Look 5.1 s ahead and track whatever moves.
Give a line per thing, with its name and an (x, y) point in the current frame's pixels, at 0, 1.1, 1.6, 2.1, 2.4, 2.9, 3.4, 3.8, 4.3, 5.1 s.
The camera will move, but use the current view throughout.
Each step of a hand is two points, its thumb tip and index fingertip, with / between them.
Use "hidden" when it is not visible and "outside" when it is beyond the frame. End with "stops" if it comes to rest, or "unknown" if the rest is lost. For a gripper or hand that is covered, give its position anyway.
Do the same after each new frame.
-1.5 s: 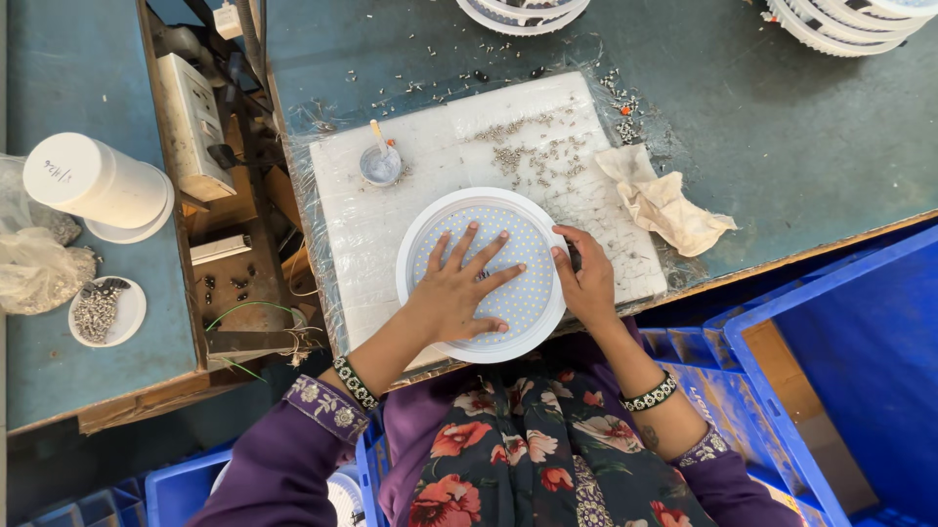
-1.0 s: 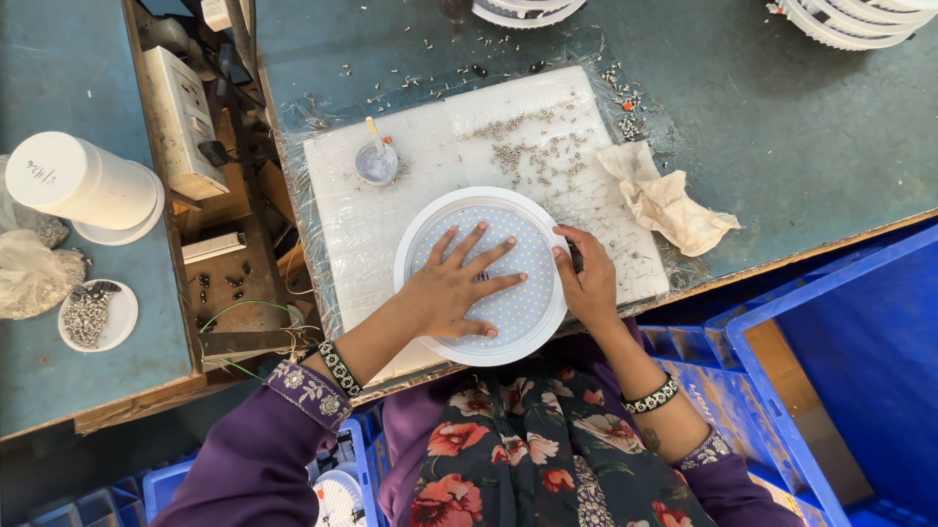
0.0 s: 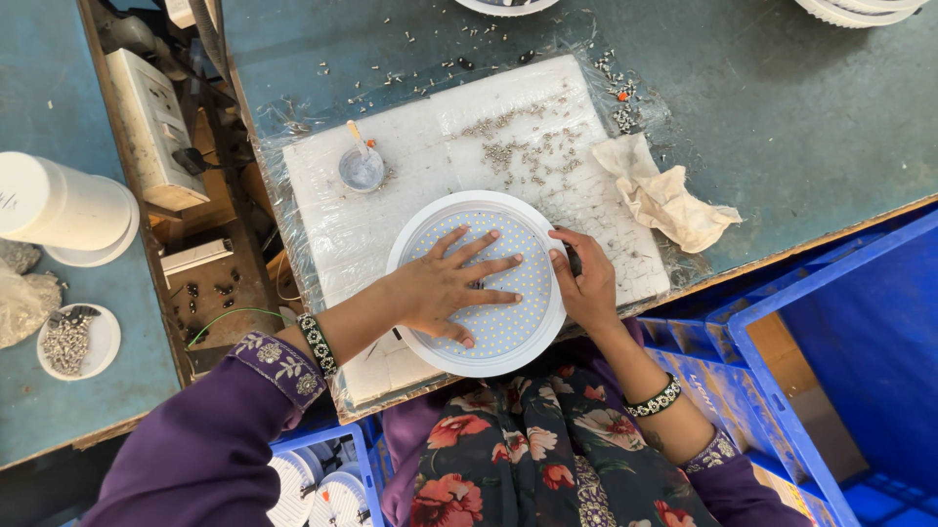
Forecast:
round white LED light panel: (478, 283) (482, 259) (509, 258) (519, 259) (521, 258) (525, 252) stops
left hand: (468, 355)/(517, 303) (474, 337)/(523, 287) (507, 295)/(483, 222) (522, 309)/(495, 228) (524, 305)/(497, 227) (524, 294)/(494, 215) (508, 294)/(463, 226) (508, 295)/(463, 228) (506, 293)/(462, 228) (503, 277)/(459, 216)
right hand: (553, 252)/(554, 233) (555, 233)/(558, 217) (579, 223)/(578, 207) (560, 263)/(551, 230) (561, 263)/(552, 232) (558, 252)/(551, 219) (567, 329)/(561, 234) (569, 335)/(560, 235) (564, 339)/(557, 235) (552, 291)/(551, 222)

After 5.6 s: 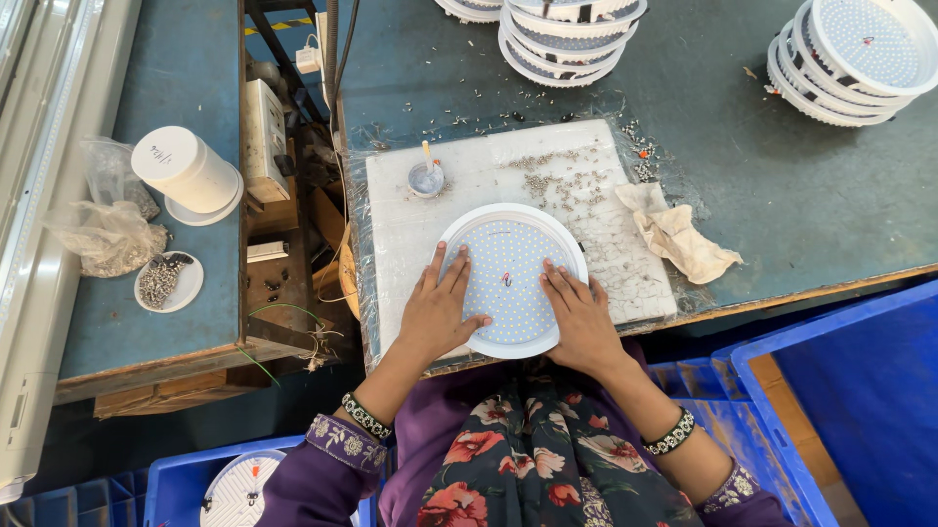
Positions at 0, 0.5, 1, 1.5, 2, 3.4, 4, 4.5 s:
green electric screwdriver: outside outside outside outside outside outside (655, 166) (686, 190)
pinch of small silver screws: hidden hidden hidden (542, 173) (522, 184) (491, 248) stops
left hand: (489, 323)/(464, 259) (484, 318)/(463, 254) (546, 197)/(520, 152) (538, 193)/(541, 194) (524, 185)/(528, 178) (448, 301)/(453, 293) (512, 292)/(520, 297) (535, 296)/(542, 301)
right hand: (540, 339)/(546, 277) (536, 340)/(542, 277) (587, 308)/(609, 263) (585, 313)/(595, 282) (592, 311)/(600, 282) outside (583, 207)/(591, 192) (600, 232)/(607, 215)

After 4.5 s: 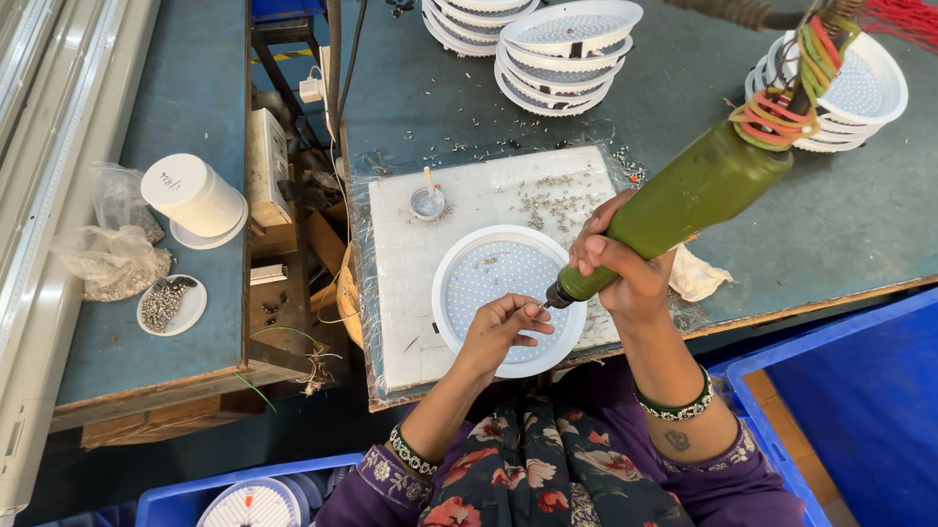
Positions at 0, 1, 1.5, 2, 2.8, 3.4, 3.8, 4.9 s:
green electric screwdriver: (677, 202) (653, 205) (577, 205) (574, 210) (562, 207) (605, 209) (629, 206) (629, 215)
left hand: (533, 306)/(539, 311) (526, 299)/(530, 299) (506, 286)/(521, 280) (505, 292)/(519, 283) (497, 292)/(503, 280) (504, 284)/(505, 281) (511, 280)/(507, 275) (536, 306)/(528, 278)
right hand: (597, 243)/(603, 226) (578, 240)/(586, 225) (535, 230)/(539, 223) (533, 236)/(538, 228) (527, 236)/(530, 227) (558, 244)/(562, 231) (579, 243)/(581, 231) (571, 254)/(576, 237)

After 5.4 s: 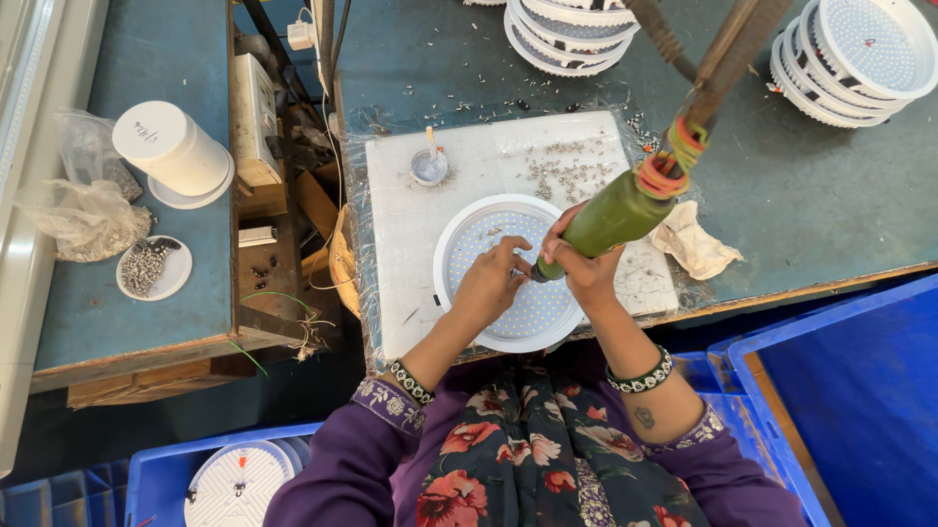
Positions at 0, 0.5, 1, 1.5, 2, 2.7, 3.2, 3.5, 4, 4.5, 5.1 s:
green electric screwdriver: (613, 218) (606, 229) (596, 234) (608, 211) (647, 208) (651, 214) (657, 214) (656, 214) (633, 226) (603, 235) (586, 245)
left hand: (525, 279)/(525, 248) (522, 282)/(531, 253) (525, 308)/(524, 261) (518, 283)/(511, 250) (486, 247)/(483, 240) (532, 297)/(527, 275) (533, 296)/(528, 272) (530, 296)/(527, 271) (522, 292)/(515, 261) (498, 292)/(507, 263) (512, 313)/(507, 267)
right hand: (555, 241)/(563, 227) (551, 248)/(560, 235) (546, 255)/(554, 242) (557, 241)/(563, 225) (588, 244)/(591, 230) (580, 249)/(587, 232) (582, 251)/(591, 234) (583, 255)/(589, 235) (560, 257)/(570, 239) (539, 260)/(548, 246) (528, 269)/(534, 254)

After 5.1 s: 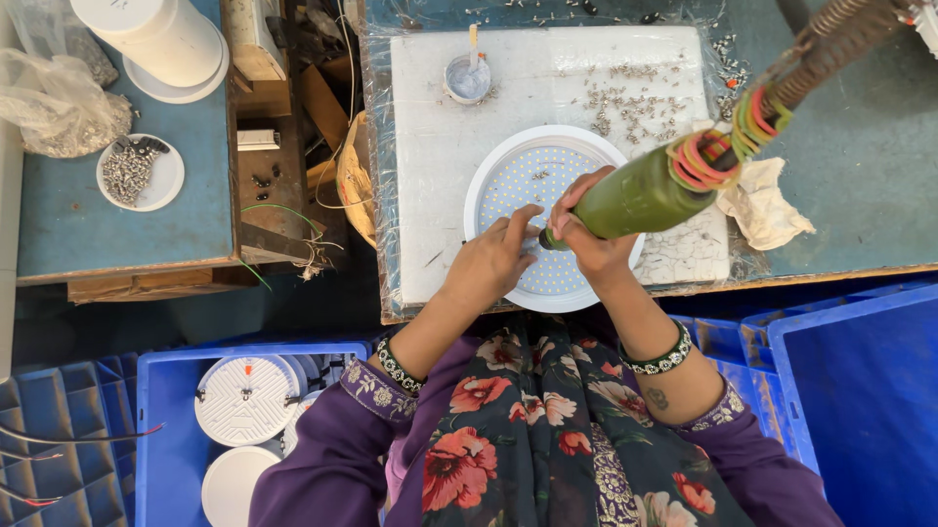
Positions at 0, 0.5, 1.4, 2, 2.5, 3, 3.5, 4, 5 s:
green electric screwdriver: (639, 198) (674, 153) (741, 128) (717, 143) (641, 131) (650, 126) (630, 129) (644, 117) (778, 161)
left hand: (536, 259)/(539, 210) (518, 207)/(518, 185) (551, 226)/(544, 193) (550, 219)/(546, 179) (517, 206)/(526, 164) (517, 204)/(530, 168) (518, 209)/(527, 173) (517, 202)/(527, 177) (589, 244)/(583, 216)
right hand: (566, 217)/(576, 201) (604, 186)/(611, 169) (639, 172)/(648, 153) (616, 179)/(630, 161) (569, 162)/(577, 147) (575, 157)/(582, 144) (563, 163)/(569, 150) (569, 157)/(581, 138) (665, 196)/(684, 181)

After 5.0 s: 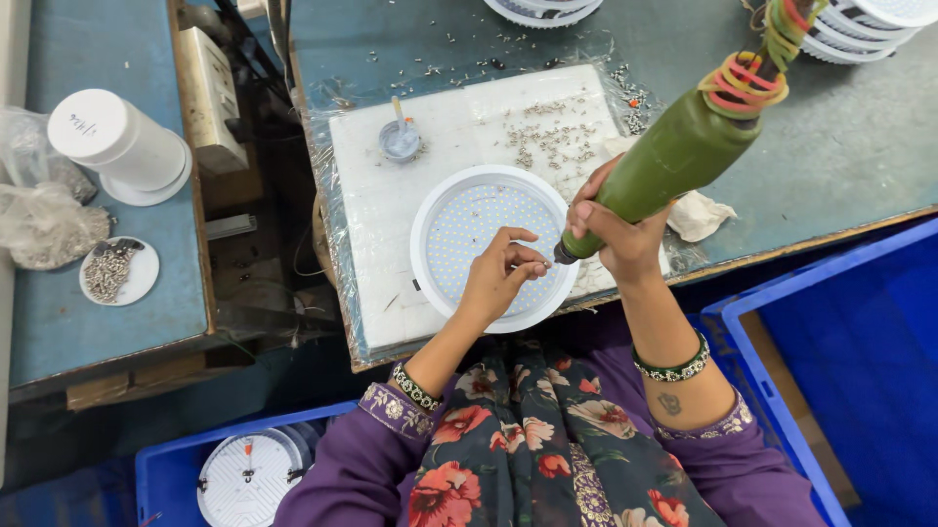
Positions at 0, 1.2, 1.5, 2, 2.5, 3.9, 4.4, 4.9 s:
green electric screwdriver: (667, 161) (666, 177) (668, 177) (671, 177) (649, 195) (637, 203) (642, 162) (653, 152)
left hand: (543, 265)/(534, 241) (545, 263)/(538, 236) (546, 267)/(539, 238) (544, 264)/(539, 237) (549, 268)/(542, 229) (525, 265)/(519, 229) (479, 213)/(479, 210) (520, 265)/(517, 257)
right hand: (583, 208)/(596, 192) (582, 217)/(595, 199) (585, 217)/(597, 200) (586, 217)/(598, 202) (577, 223)/(589, 210) (575, 233)/(585, 214) (576, 214)/(583, 196) (575, 207)/(583, 186)

